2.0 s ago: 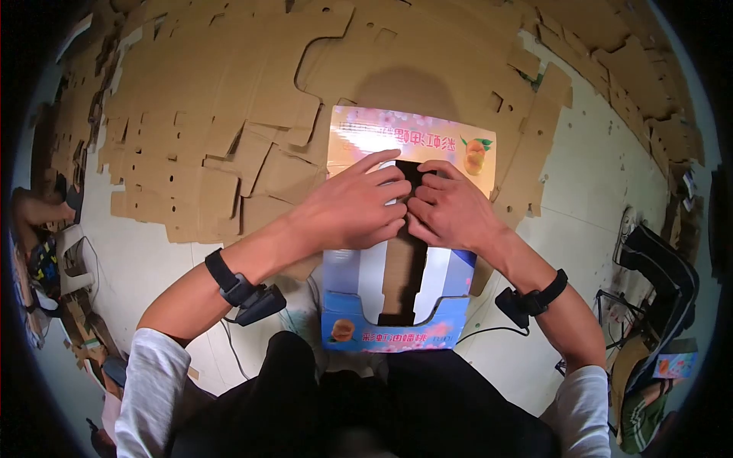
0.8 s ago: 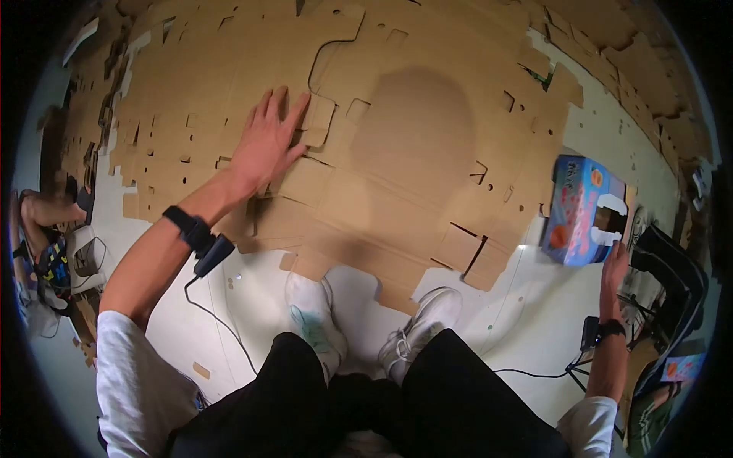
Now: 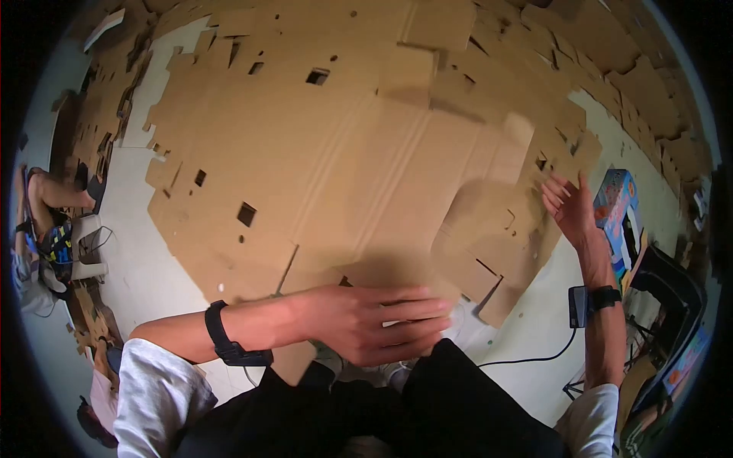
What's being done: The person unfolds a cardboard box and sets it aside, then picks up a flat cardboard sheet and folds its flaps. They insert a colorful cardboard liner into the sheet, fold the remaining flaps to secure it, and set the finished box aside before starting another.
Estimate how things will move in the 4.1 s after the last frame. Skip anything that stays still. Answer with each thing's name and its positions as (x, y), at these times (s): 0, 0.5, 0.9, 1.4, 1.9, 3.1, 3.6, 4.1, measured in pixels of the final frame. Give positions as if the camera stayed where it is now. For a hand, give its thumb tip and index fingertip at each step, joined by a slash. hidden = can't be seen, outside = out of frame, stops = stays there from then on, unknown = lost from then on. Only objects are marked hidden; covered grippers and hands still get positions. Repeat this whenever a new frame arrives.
die-cut cardboard box sheet with peach print: (344, 172) (315, 157) (298, 155) (400, 123) (424, 174) (418, 185) (406, 184) (389, 182)
left hand: (402, 341)/(433, 332) (234, 221)/(211, 213) (198, 212)/(204, 219) (163, 78)/(147, 61) (309, 228)/(314, 191) (321, 258)/(346, 224) (316, 246)/(352, 227) (324, 250)/(353, 228)
right hand: (576, 170)/(551, 175) (448, 114)/(447, 122) (368, 106)/(351, 86) (518, 202)/(514, 199) (478, 261)/(488, 275) (516, 281)/(516, 246) (454, 248)/(451, 221) (447, 237)/(463, 193)

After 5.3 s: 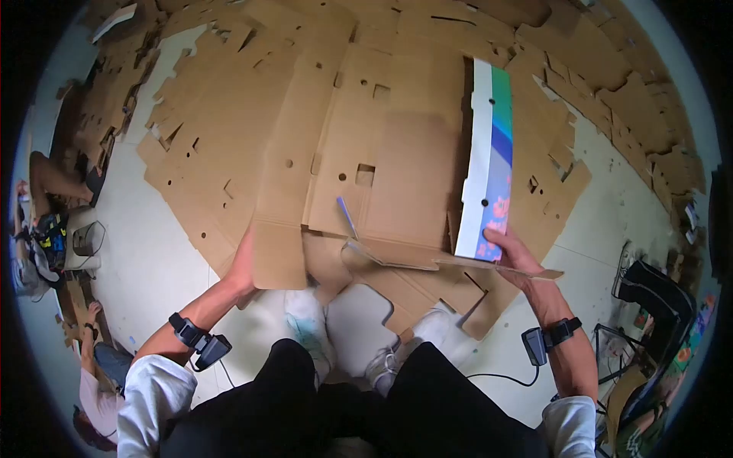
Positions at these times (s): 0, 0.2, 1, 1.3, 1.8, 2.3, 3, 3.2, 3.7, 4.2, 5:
die-cut cardboard box sheet with peach print: (395, 172) (388, 181) (414, 195) (416, 183) (417, 181) (417, 183) (425, 184) (427, 187) (426, 189) (429, 193) (427, 206)
left hand: (299, 238)/(290, 205) (285, 226)/(273, 186) (322, 282)/(362, 270) (345, 248)/(329, 216) (338, 235)/(319, 208) (340, 208)/(332, 212) (345, 198)/(342, 192) (346, 200)/(350, 191) (340, 206)/(345, 189) (355, 202)/(357, 198) (357, 273)/(371, 252)
right hand: (486, 232)/(481, 210) (463, 253)/(466, 223) (442, 271)/(454, 231) (448, 268)/(446, 247) (485, 252)/(481, 240) (463, 249)/(467, 234) (465, 260)/(465, 253) (464, 260)/(465, 257) (464, 270)/(468, 270) (463, 265)/(466, 265) (429, 262)/(438, 256)

